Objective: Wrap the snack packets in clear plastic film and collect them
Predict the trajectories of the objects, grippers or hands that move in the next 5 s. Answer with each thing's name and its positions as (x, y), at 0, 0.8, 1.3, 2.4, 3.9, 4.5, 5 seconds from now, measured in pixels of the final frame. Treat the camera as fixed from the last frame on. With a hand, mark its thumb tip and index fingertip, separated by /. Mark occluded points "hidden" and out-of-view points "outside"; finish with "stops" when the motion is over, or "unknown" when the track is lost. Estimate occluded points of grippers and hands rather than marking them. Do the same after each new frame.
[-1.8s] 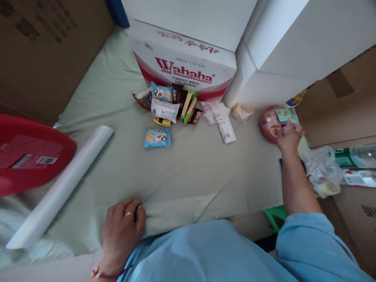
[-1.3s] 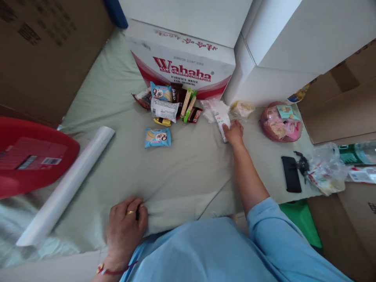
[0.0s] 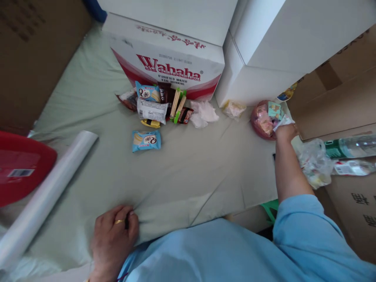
yellow wrapped snack packet: (233, 109) (230, 109) (236, 115) (262, 99) (268, 109) stops
clear plastic film sheet: hidden hidden hidden hidden (197, 188) (199, 198) (200, 202)
left hand: (132, 212)/(134, 209) (131, 213)/(133, 211) (131, 213)/(133, 210) (132, 212)/(133, 210) (180, 187)/(178, 192) (167, 191)/(164, 194) (192, 192)/(190, 188)
right hand: (280, 119)/(279, 117) (235, 108)/(248, 99) (238, 120)/(240, 116) (257, 103)/(266, 99) (219, 180)/(219, 178) (214, 182)/(214, 183) (208, 189)/(210, 189)

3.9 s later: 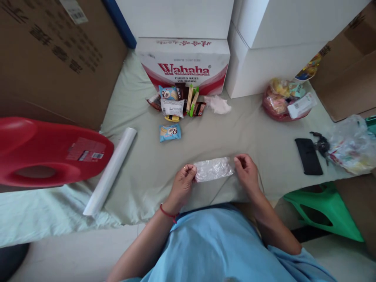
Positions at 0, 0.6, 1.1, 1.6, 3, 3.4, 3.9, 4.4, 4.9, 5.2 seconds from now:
clear plastic film sheet: (213, 168) (215, 177) (216, 180) (192, 177) (203, 169) (204, 165) (198, 160) (212, 159) (216, 163) (199, 165)
left hand: (197, 166)/(197, 172) (187, 168)/(185, 173) (208, 172)/(207, 169) (191, 163)/(188, 165) (186, 169)/(193, 178) (174, 165)/(189, 179) (162, 163)/(160, 159) (200, 163)/(199, 170) (200, 163)/(197, 167) (178, 152)/(177, 157)
right hand: (233, 160)/(233, 161) (227, 163)/(229, 165) (222, 167)/(225, 170) (237, 164)/(234, 168) (216, 163)/(216, 160) (230, 164)/(230, 154) (211, 160)/(213, 165) (204, 165)/(207, 171) (211, 163)/(213, 161) (218, 157)/(221, 156)

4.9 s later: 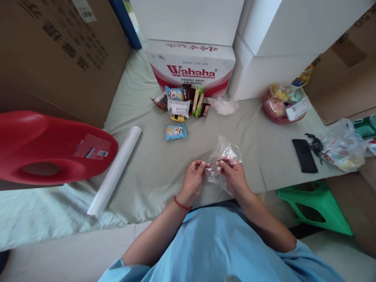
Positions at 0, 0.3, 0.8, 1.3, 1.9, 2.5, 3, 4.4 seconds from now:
clear plastic film sheet: (223, 161) (206, 163) (206, 149) (207, 147) (210, 151) (214, 155) (217, 148) (218, 155)
left hand: (208, 160)/(204, 165) (185, 150)/(183, 155) (175, 153)/(173, 150) (191, 155)/(193, 139) (185, 168)/(186, 168) (192, 166)/(196, 162) (192, 166)/(195, 167) (218, 175)/(225, 178)
right hand: (219, 160)/(219, 159) (226, 154)/(227, 154) (232, 146)/(233, 144) (211, 155)/(206, 154) (235, 159)/(233, 161) (238, 164)/(234, 167) (210, 166)/(202, 168) (199, 168)/(193, 157)

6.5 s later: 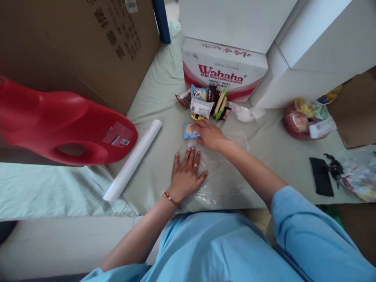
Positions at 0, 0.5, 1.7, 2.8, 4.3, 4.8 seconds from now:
light blue snack packet: (192, 131) hidden (222, 164) (222, 164) (216, 163) (222, 163)
clear plastic film sheet: (219, 168) (219, 168) (219, 168) (221, 157) (219, 163) (226, 164)
left hand: (205, 172)/(200, 153) (207, 172)/(202, 153) (199, 172)/(198, 157) (184, 151)/(182, 148) (204, 168)/(205, 168) (204, 160)/(200, 161)

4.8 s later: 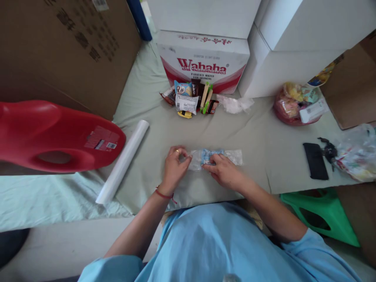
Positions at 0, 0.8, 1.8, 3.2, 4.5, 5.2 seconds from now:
light blue snack packet: (212, 157) (212, 155) (211, 148) (303, 100) stops
clear plastic film sheet: (215, 158) (220, 157) (211, 148) (303, 100) stops
left hand: (192, 156)/(189, 157) (213, 168)/(220, 157) (191, 166)/(193, 163) (157, 187)/(161, 184) (226, 157)/(222, 160) (207, 142)/(206, 145)
right hand: (210, 170)/(202, 167) (233, 158)/(234, 158) (213, 157)/(205, 151) unknown

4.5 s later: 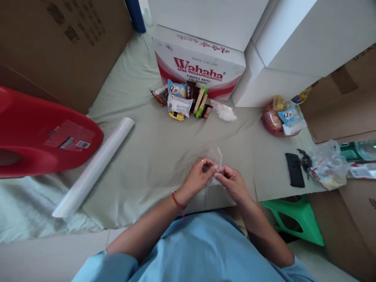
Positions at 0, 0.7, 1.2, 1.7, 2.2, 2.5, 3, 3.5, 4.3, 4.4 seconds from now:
clear plastic film sheet: (216, 163) (213, 158) (210, 170) (208, 157) (212, 141) (207, 144) (210, 150) (209, 167) (213, 165) (212, 165)
left hand: (218, 165)/(214, 168) (200, 148)/(198, 151) (196, 150)/(197, 152) (200, 150)/(194, 153) (188, 146)/(180, 133) (194, 154)/(195, 144) (187, 147)/(190, 137) (192, 155)/(196, 139) (196, 150)/(199, 145) (194, 148)/(196, 142)
right hand: (214, 173)/(218, 178) (222, 166)/(225, 160) (234, 151)/(236, 154) (227, 159)/(231, 151) (246, 148)/(246, 146) (212, 152)/(221, 132) (221, 169)/(218, 171) (220, 177)/(211, 172) (178, 186)/(176, 173) (181, 186)/(179, 174)

